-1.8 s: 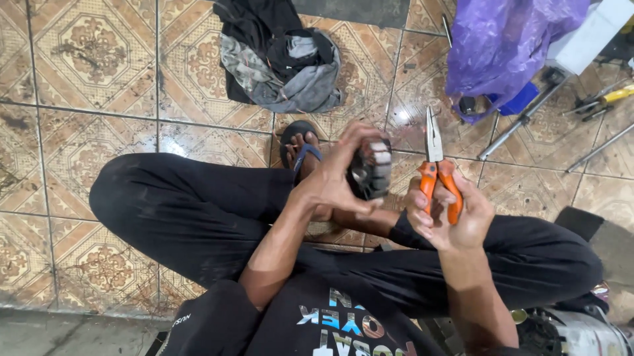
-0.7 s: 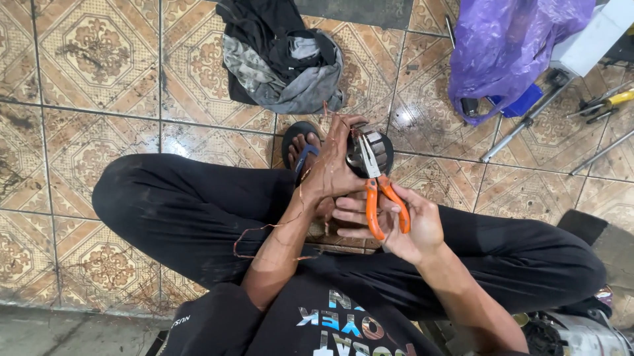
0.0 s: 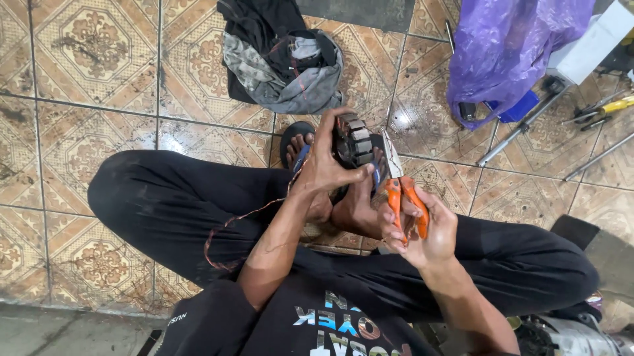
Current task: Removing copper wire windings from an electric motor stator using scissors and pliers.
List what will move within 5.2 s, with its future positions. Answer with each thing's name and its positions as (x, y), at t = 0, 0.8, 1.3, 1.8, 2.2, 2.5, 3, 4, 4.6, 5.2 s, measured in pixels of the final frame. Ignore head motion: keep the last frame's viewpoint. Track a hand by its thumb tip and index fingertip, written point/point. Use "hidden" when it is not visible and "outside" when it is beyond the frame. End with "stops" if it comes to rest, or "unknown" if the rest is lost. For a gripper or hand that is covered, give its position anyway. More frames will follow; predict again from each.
round motor stator with copper windings: (352, 140) (354, 141) (373, 176) (351, 145) (377, 173) (375, 178) (359, 159) (389, 199) (376, 191) (367, 196)
orange-handled needle-nose pliers: (399, 184) (443, 182) (460, 159) (469, 166) (490, 166) (502, 156) (525, 164) (602, 187) (603, 195) (616, 211)
loose strand of copper wire: (236, 220) (360, 280) (405, 280) (420, 257) (434, 237) (437, 228) (437, 220) (454, 244) (433, 276) (465, 234)
left hand: (371, 167)/(353, 110) (375, 170)/(358, 114) (372, 211)/(387, 151) (369, 161)/(357, 127) (380, 208)/(386, 146) (376, 212)/(388, 149) (374, 174)/(363, 144) (385, 230)/(398, 169) (383, 221)/(372, 158) (365, 232)/(388, 176)
right hand: (419, 185)/(418, 213) (465, 184)/(463, 212) (474, 165)/(474, 194) (480, 182)/(464, 181) (505, 174)/(497, 201) (518, 170)/(506, 193) (539, 185)/(516, 168) (615, 200)/(594, 209) (623, 209)/(596, 213) outside/(615, 228)

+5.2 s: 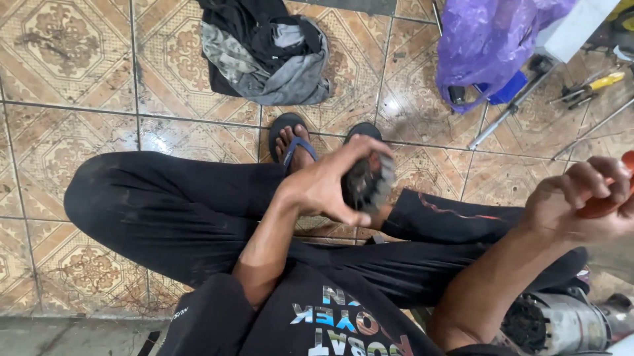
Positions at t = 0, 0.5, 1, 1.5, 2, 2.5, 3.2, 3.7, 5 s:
round motor stator with copper windings: (368, 183) (354, 146) (261, 102) (285, 128) (314, 147) (310, 131) (292, 136) (302, 140) (305, 179)
orange-handled needle-nose pliers: (616, 185) (561, 121) (500, 50) outside outside (472, 97) (464, 137) (445, 209) (465, 196)
loose strand of copper wire: (466, 217) (497, 224) (544, 237) hidden hidden hidden hidden hidden hidden
left hand: (367, 219)/(389, 161) (368, 179)/(336, 107) (308, 121)/(253, 66) (309, 122)/(279, 105) (324, 134)/(303, 124) (308, 120)/(319, 102) (271, 106)/(296, 118) (274, 111)/(315, 118) (279, 156)/(319, 151)

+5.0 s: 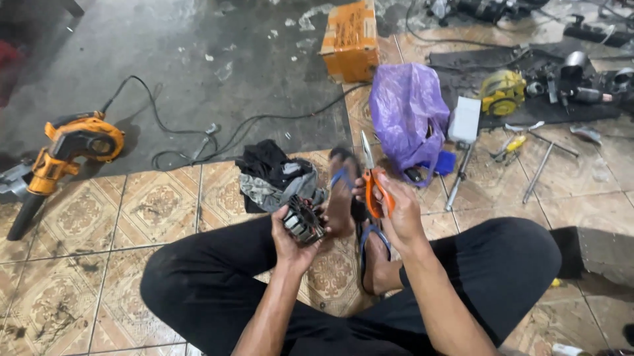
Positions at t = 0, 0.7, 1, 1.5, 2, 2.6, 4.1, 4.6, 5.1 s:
round motor stator with copper windings: (303, 222) (304, 211) (305, 208) (292, 180) (320, 196) (327, 190) (338, 201) (323, 184) (317, 180)
orange-handled needle-nose pliers: (372, 174) (380, 186) (382, 190) (340, 169) (353, 161) (362, 162) (377, 172) (366, 173) (363, 174)
left hand: (284, 206)/(308, 202) (281, 196)/(314, 187) (277, 194)/(314, 178) (259, 177)/(305, 140) (291, 210)/(314, 199) (295, 199)/(307, 203) (308, 215)/(293, 213) (334, 201)/(299, 153) (330, 198)/(288, 148)
right hand: (383, 170)/(377, 193) (388, 181)/(375, 187) (389, 187)/(387, 203) (326, 192)/(340, 197) (335, 181)/(358, 186) (348, 182)/(367, 185) (356, 187)/(373, 192) (353, 190)/(365, 191) (354, 189)/(368, 193)

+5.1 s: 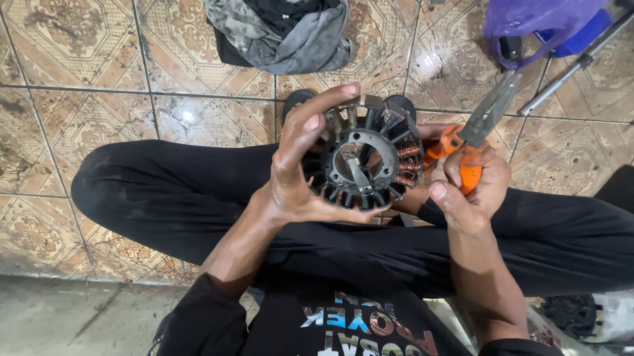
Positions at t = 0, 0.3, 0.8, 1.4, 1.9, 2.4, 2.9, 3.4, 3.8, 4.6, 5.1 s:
round motor stator with copper windings: (365, 156) (363, 157) (372, 156) (354, 128) (361, 126) (371, 123) (372, 124) (368, 124) (364, 119) (335, 144) (354, 164)
orange-handled needle-nose pliers: (463, 146) (460, 153) (475, 174) (470, 161) (470, 162) (461, 155) (457, 154) (459, 157) (451, 158) (520, 216) (458, 193)
left hand: (384, 214)/(317, 122) (381, 217)/(319, 117) (383, 221)/(333, 111) (373, 186)/(330, 128) (354, 152)/(349, 102) (374, 140)/(380, 141) (378, 141)/(386, 137) (379, 166)/(369, 125) (386, 158)/(351, 111) (373, 194)/(276, 145) (381, 223)/(293, 160)
right hand: (432, 182)/(455, 187) (438, 192)/(445, 160) (444, 208)/(455, 183) (472, 179)/(470, 173) (465, 180)/(474, 175) (454, 170)/(462, 166) (448, 168)/(464, 163) (454, 174)/(462, 165) (449, 171)/(452, 163) (553, 230)/(513, 244) (430, 227)/(435, 185)

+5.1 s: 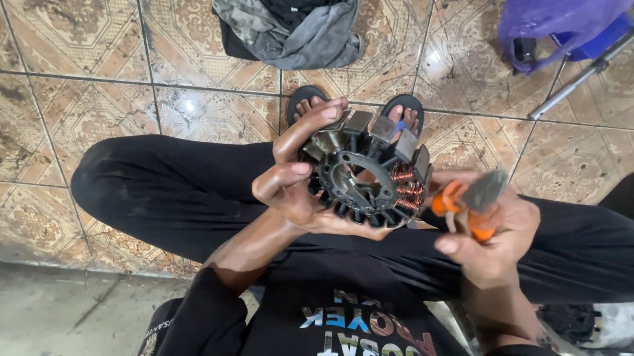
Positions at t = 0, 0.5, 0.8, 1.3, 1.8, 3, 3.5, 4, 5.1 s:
round motor stator with copper windings: (367, 173) (374, 178) (378, 180) (379, 185) (376, 188) (385, 183) (394, 185) (394, 188) (389, 184)
orange-handled needle-nose pliers: (470, 203) (473, 230) (476, 241) (472, 249) (468, 256) (458, 257) (457, 257) (456, 259) (460, 254)
left hand: (390, 233)/(304, 168) (388, 242)/(307, 170) (391, 245)/(311, 168) (394, 247)/(319, 164) (382, 254)/(318, 166) (394, 253)/(368, 141) (391, 257)/(380, 139) (389, 261)/(381, 142) (393, 254)/(376, 138)
right hand: (439, 237)/(445, 193) (449, 271)/(476, 209) (449, 279)/(474, 223) (447, 289)/(456, 245) (446, 295)/(450, 266) (444, 296)/(438, 262) (445, 292)/(463, 270) (445, 292)/(473, 273) (452, 287)/(467, 269)

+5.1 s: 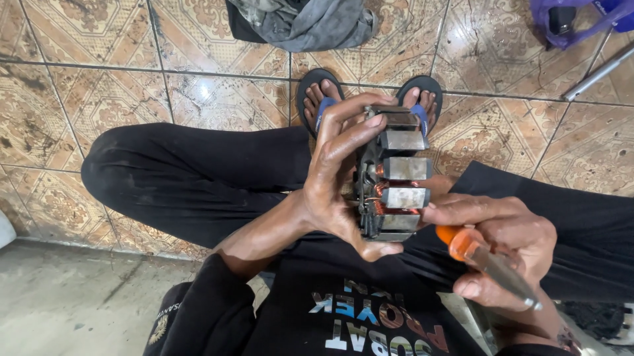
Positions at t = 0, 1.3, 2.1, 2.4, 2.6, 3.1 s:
round motor stator with copper windings: (392, 175) (382, 167) (392, 171) (391, 183) (392, 183) (398, 179)
orange-handled needle-nose pliers: (473, 249) (500, 211) (486, 247) (472, 261) (472, 260) (484, 248)
left hand: (397, 250)/(378, 126) (402, 246)/(301, 127) (400, 248)/(340, 95) (399, 262)/(378, 133) (401, 263)/(386, 132) (412, 250)/(390, 137)
right hand: (461, 285)/(480, 265) (483, 249)/(490, 197) (462, 275)/(466, 262) (456, 292)/(474, 269) (457, 292)/(469, 276) (506, 287)/(504, 271)

